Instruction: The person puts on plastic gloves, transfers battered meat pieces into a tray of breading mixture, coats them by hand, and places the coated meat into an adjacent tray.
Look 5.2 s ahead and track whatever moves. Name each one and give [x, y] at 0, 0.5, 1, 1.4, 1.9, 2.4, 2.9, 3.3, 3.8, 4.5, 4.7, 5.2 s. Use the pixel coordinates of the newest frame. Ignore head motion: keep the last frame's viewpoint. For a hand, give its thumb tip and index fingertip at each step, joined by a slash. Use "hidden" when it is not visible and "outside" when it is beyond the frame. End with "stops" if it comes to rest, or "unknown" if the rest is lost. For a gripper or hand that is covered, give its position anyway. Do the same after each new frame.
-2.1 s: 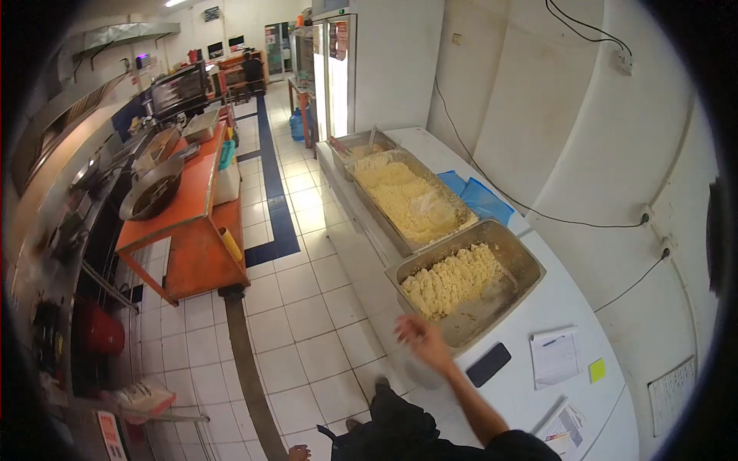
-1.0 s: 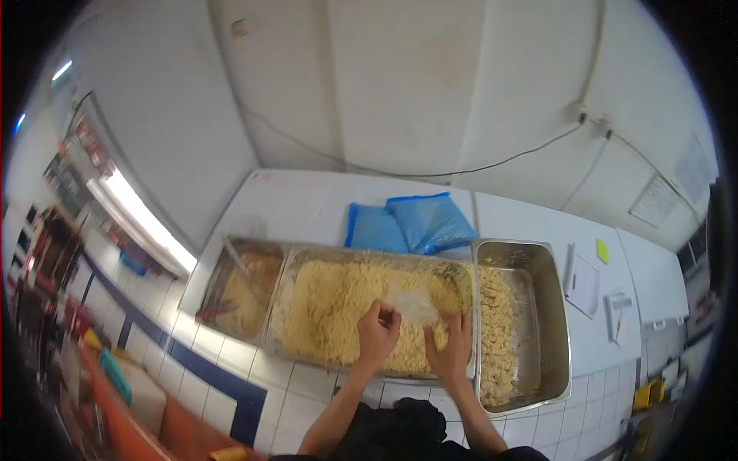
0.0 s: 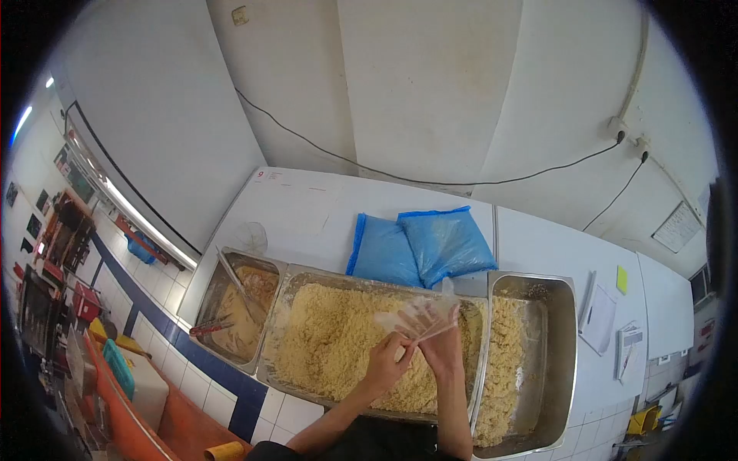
left hand: [415, 353]/[411, 351] [418, 371]/[411, 368] [406, 361]/[404, 353] [410, 330]/[408, 328] [426, 326]/[426, 318] [459, 396]/[456, 389] [382, 329]/[383, 321] [377, 341]/[368, 345] [384, 345]/[384, 333] [373, 326]/[391, 321] [380, 318]/[395, 308] [251, 315]/[257, 313]
right hand: [458, 308]/[424, 301] [473, 315]/[433, 295] [482, 352]/[444, 320] [489, 355]/[446, 329] [486, 363]/[435, 340] [467, 330]/[451, 308] [411, 333]/[408, 330] [417, 340]/[422, 341] [383, 352]/[384, 340] [382, 351]/[384, 345] [356, 357]/[357, 354] [306, 356]/[307, 357]

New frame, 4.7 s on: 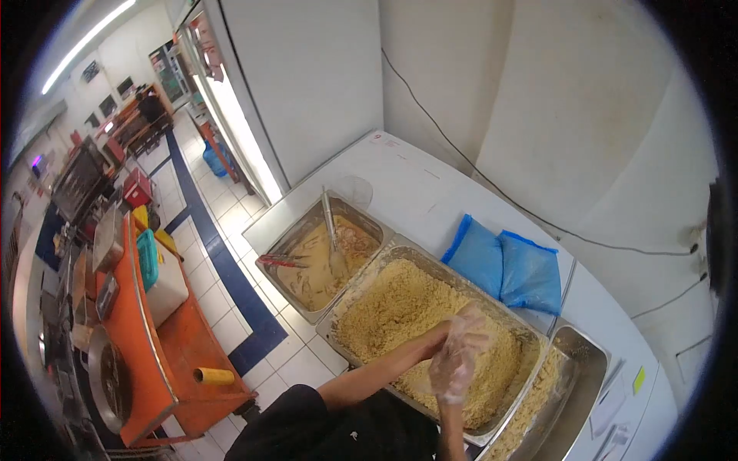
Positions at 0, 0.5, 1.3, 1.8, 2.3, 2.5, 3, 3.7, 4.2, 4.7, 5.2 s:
red-handled metal tongs: [281, 262] [281, 262] [296, 233] [350, 204] [295, 252] [299, 260] [300, 261] [293, 247] [364, 299] [296, 255] [292, 249]
battered meat piece: hidden hidden hidden hidden hidden hidden [322, 284] [315, 282] [394, 310] [404, 323] [404, 323]
left hand: [469, 318]/[480, 314] [363, 269]/[365, 268] [309, 219]/[304, 221] [364, 193]/[355, 199] [293, 230]/[289, 240] [301, 235]/[296, 239] [287, 237]/[290, 248] [285, 204]/[286, 225] [344, 282]/[342, 281] [301, 232]/[291, 241] [301, 224]/[293, 235]
right hand: [446, 347]/[448, 344] [397, 329]/[397, 330] [430, 329]/[428, 330] [433, 329]/[432, 329] [443, 334]/[440, 335] [436, 329]/[434, 330] [428, 326]/[424, 327] [444, 338]/[442, 338] [464, 338]/[453, 338] stops

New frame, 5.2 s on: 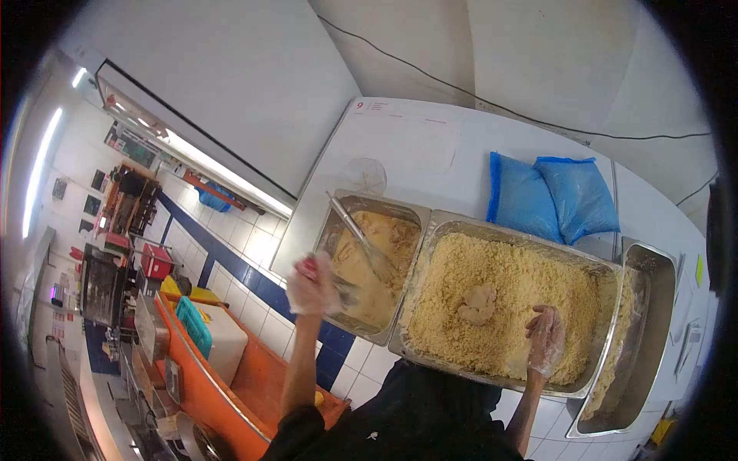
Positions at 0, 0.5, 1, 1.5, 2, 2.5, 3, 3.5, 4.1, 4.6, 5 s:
red-handled metal tongs: [326, 282] [312, 277] [340, 262] [292, 259] [419, 270] [334, 313] [323, 295] stops
battered meat piece: hidden [352, 294] [350, 291] [348, 289] [536, 312] [551, 343] [551, 343] [551, 343] [551, 343] [555, 332] [557, 324]
left hand: [324, 256]/[321, 268] [287, 247]/[299, 261] [330, 242]/[327, 252] [258, 228]/[269, 240] [419, 268]/[408, 243] [324, 312]/[328, 314] [300, 289]/[288, 290] [504, 257]/[486, 245] [487, 280]/[468, 280] [510, 286]/[497, 278] [514, 293]/[508, 277]
right hand: [548, 311]/[537, 313] [551, 309]/[539, 311] [539, 306]/[528, 309] [498, 329]/[520, 307] [565, 316]/[575, 305] [563, 298]/[566, 293] [570, 306]/[568, 300] [557, 286]/[555, 281] [551, 314]/[552, 310] [540, 298]/[544, 293] [519, 305]/[527, 292]

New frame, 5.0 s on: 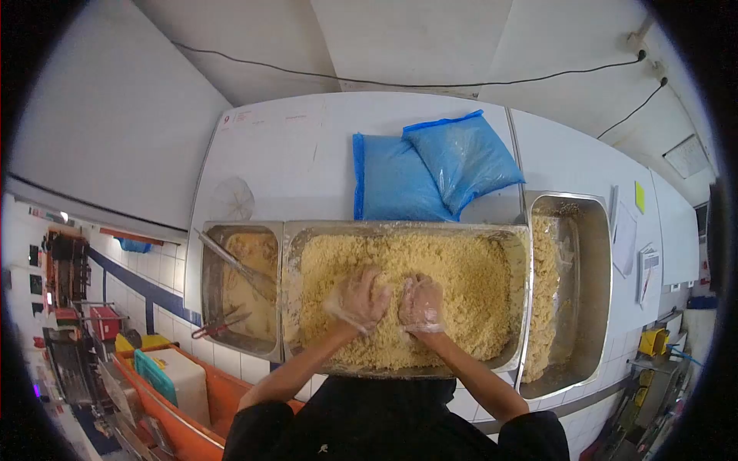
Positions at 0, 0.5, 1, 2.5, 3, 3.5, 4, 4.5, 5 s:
battered meat piece: hidden [361, 310] [373, 294] hidden hidden [371, 307] [388, 293] [452, 296] [457, 294]
battered meat piece: [428, 326] [434, 312] [427, 310] hidden hidden [453, 306] [490, 385] [561, 353] [572, 248]
left hand: [389, 288]/[380, 272] [376, 311]/[363, 278] [371, 305]/[355, 273] [396, 267]/[387, 260] [384, 265]/[375, 258] [374, 322]/[358, 291] [393, 312]/[388, 287] [438, 294]/[445, 285] [453, 299]/[431, 285]
right hand: [404, 296]/[412, 279] [428, 297]/[426, 285] [429, 300]/[443, 271] [414, 269]/[421, 259] [424, 267]/[432, 253] [444, 302]/[441, 274] [467, 331]/[473, 294] [506, 296]/[513, 278] [531, 243]/[531, 243]

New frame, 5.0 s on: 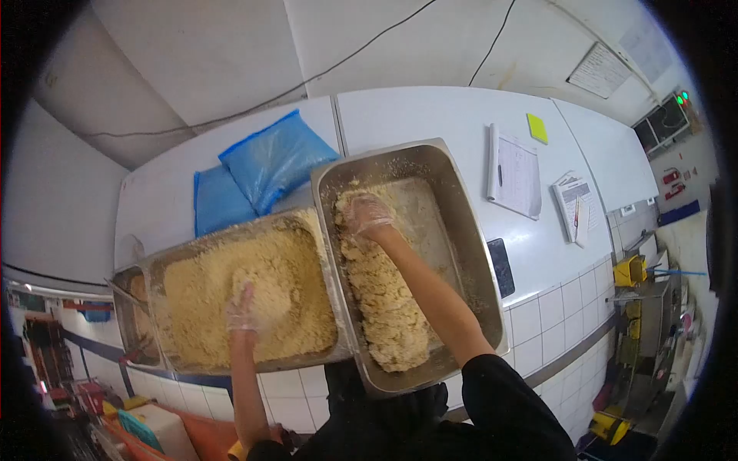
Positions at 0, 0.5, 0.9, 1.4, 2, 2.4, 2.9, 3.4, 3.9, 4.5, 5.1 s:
red-handled metal tongs: [138, 349] [138, 349] [138, 349] [138, 349] [138, 349] [138, 349] [141, 336] [117, 296] [121, 326] [127, 327] [119, 328]
battered meat piece: [261, 288] [346, 196] [383, 207] [375, 224] hidden hidden hidden hidden hidden hidden hidden
battered meat piece: [351, 207] [365, 250] hidden hidden hidden hidden hidden hidden hidden hidden hidden
left hand: [255, 293]/[246, 285] [350, 207]/[317, 187] [378, 223]/[371, 203] [355, 263]/[355, 251] [215, 346]/[213, 335] [121, 347]/[122, 346] [117, 330]/[117, 332] [92, 291]/[98, 294] [87, 317]/[94, 322] [104, 319]/[109, 325] [98, 316]/[103, 326]
right hand: [349, 219]/[357, 218] [362, 257]/[362, 247] [419, 242]/[422, 226] [433, 197]/[434, 195] [200, 304]/[192, 287] [174, 284]/[180, 284] [145, 330]/[151, 326] [154, 350]/[158, 343] [178, 317]/[183, 314] [161, 328]/[169, 330] [179, 330]/[184, 329]

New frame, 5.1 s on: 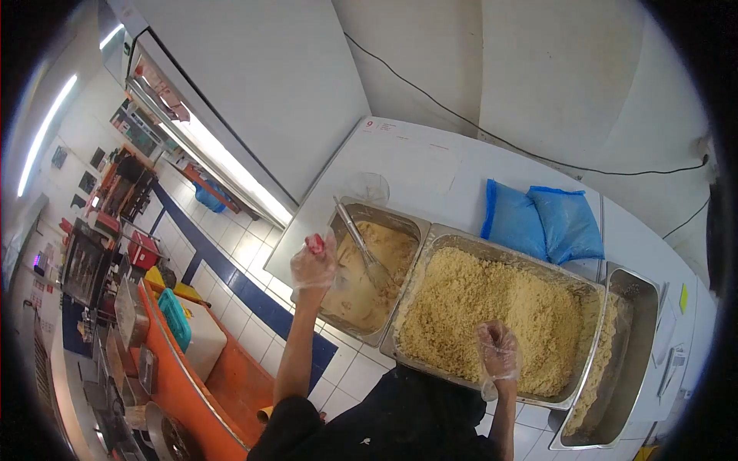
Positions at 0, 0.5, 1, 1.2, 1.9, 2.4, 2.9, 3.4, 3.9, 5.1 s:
red-handled metal tongs: [324, 262] [324, 269] [339, 273] [348, 259] [294, 252] [372, 325] [343, 268] [316, 274] [323, 255] [457, 339]
battered meat piece: hidden [350, 309] [358, 309] [361, 308] [353, 285] [456, 323] stops
battered meat piece: hidden hidden hidden hidden hidden hidden hidden hidden [353, 296] [530, 346]
left hand: [333, 238]/[322, 252] [325, 236]/[323, 253] [342, 255]/[336, 265] [348, 238]/[341, 249] [269, 219]/[266, 217] [370, 309]/[371, 311] [349, 249]/[339, 258] [316, 250]/[312, 266] [318, 224]/[318, 236] [469, 333]/[462, 331]
right hand: [482, 331]/[483, 332] [479, 328]/[480, 328] [482, 325]/[482, 329] [482, 324]/[482, 327] [522, 325]/[516, 331] [531, 329]/[525, 332] [523, 324]/[519, 328] [527, 327]/[520, 332] [526, 332]/[519, 335] [541, 321]/[545, 309]

